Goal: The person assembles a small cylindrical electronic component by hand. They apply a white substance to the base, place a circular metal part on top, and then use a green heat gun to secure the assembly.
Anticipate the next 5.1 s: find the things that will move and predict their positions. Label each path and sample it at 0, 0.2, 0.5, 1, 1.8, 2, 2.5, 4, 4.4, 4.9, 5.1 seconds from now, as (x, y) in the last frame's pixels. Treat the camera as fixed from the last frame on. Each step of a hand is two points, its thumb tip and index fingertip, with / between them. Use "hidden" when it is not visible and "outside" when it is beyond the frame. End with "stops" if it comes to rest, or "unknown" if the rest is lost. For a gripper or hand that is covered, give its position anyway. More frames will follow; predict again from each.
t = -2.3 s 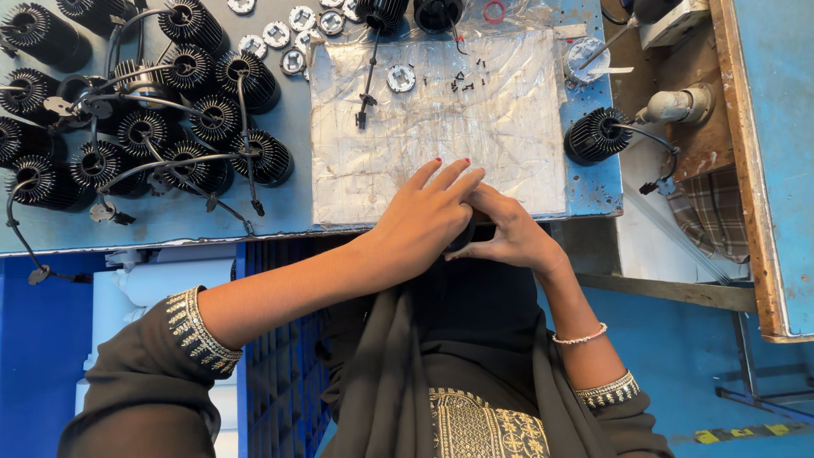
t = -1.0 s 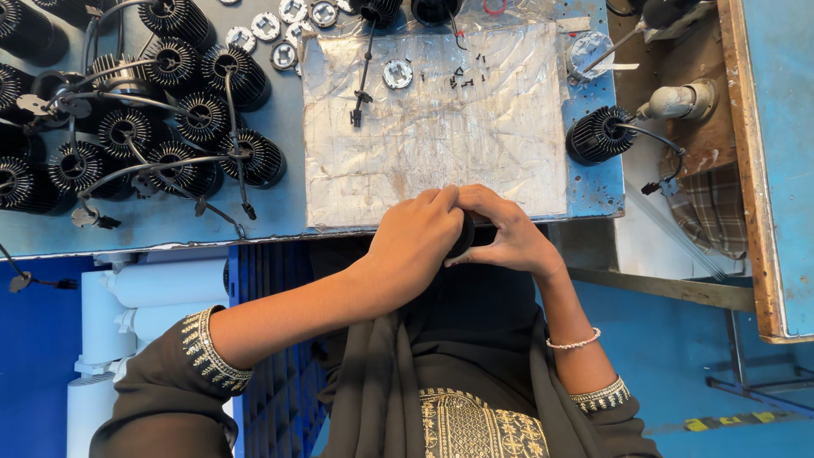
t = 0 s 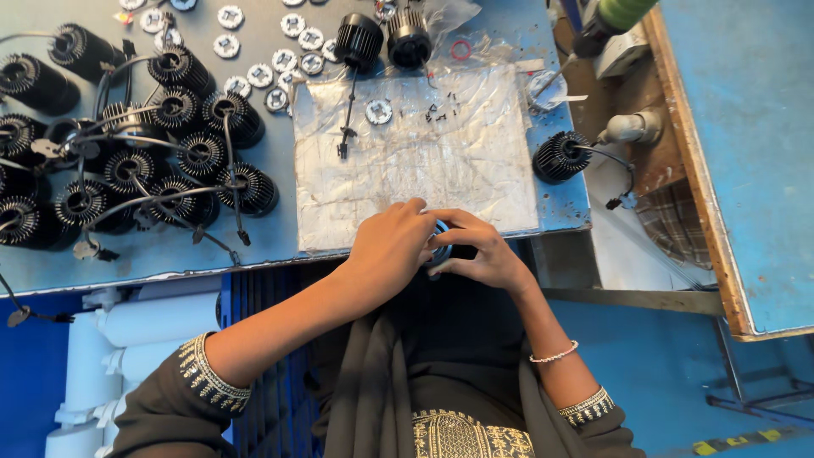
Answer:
tiny black screw: hidden hidden hidden hidden hidden hidden hidden (465, 164) (444, 247) stops
left hand: (426, 256)/(425, 232) (429, 252)/(429, 225) (436, 277)/(434, 229) (431, 269)/(431, 235) (436, 270)/(435, 237) (438, 266)/(435, 237) (437, 265)/(433, 238) (440, 270)/(434, 244) stops
right hand: (436, 274)/(433, 246) (436, 271)/(433, 246) (439, 270)/(430, 245) (440, 275)/(428, 244) (441, 245)/(434, 208) (458, 182)/(456, 162) (444, 119)/(452, 90) (470, 166)/(466, 161) (452, 245)/(446, 240) (446, 251)/(449, 244) (449, 250)/(451, 245)

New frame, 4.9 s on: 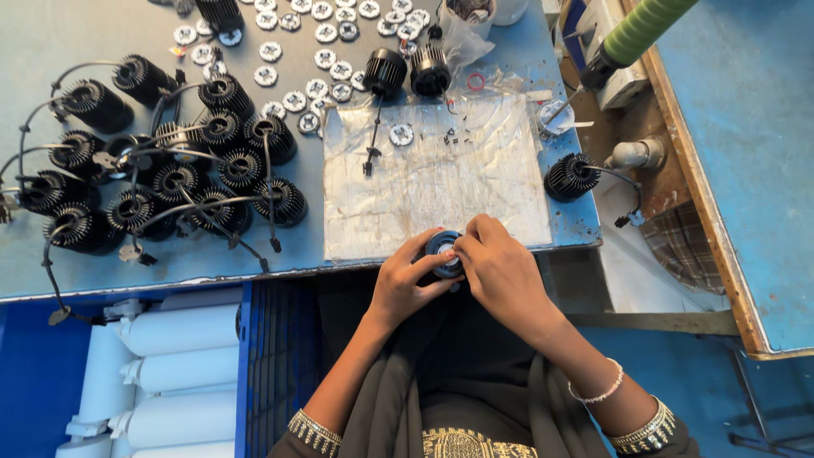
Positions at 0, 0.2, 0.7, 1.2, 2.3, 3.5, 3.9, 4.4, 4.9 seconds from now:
green electric screwdriver: (640, 31) (640, 31) (640, 31) (640, 31) (645, 34) (577, 205) (537, 201) (540, 232) (559, 227)
right hand: (459, 256)/(461, 249) (461, 255)/(463, 250) (462, 254)/(463, 248) (460, 254)/(463, 248) outside (690, 239)/(553, 181) (658, 242)/(539, 184) (621, 238)/(518, 190) (616, 225)/(514, 184)

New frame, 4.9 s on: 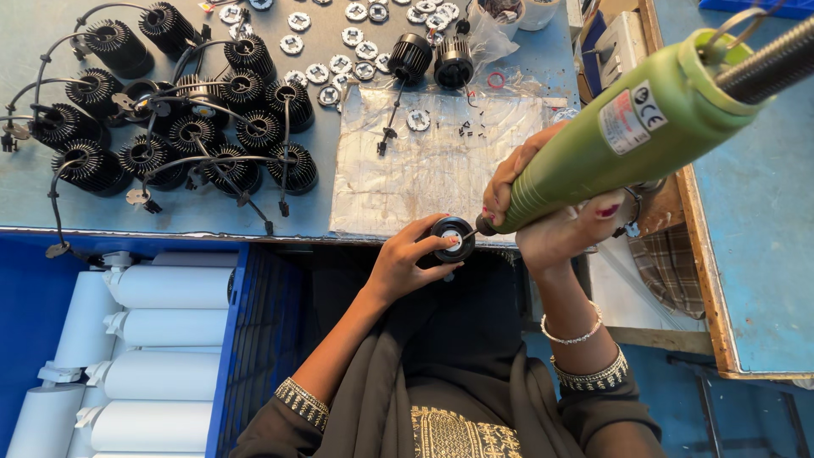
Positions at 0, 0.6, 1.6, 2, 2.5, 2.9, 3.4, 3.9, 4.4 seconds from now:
green electric screwdriver: (613, 144) (712, 32) (688, 11) (688, 11) (688, 11) (688, 11) (688, 11) (698, 44) (655, 101)
tiny black screw: hidden hidden (480, 135) (463, 208) (450, 222) (455, 224) hidden hidden hidden
right hand: (627, 204)/(528, 165) outside/(694, 32) (481, 140)/(485, 138) (470, 208)/(465, 209) (461, 226)/(452, 219) (458, 226)/(460, 216) (678, 41)/(681, 18) outside/(697, 51) (740, 186)/(602, 108)

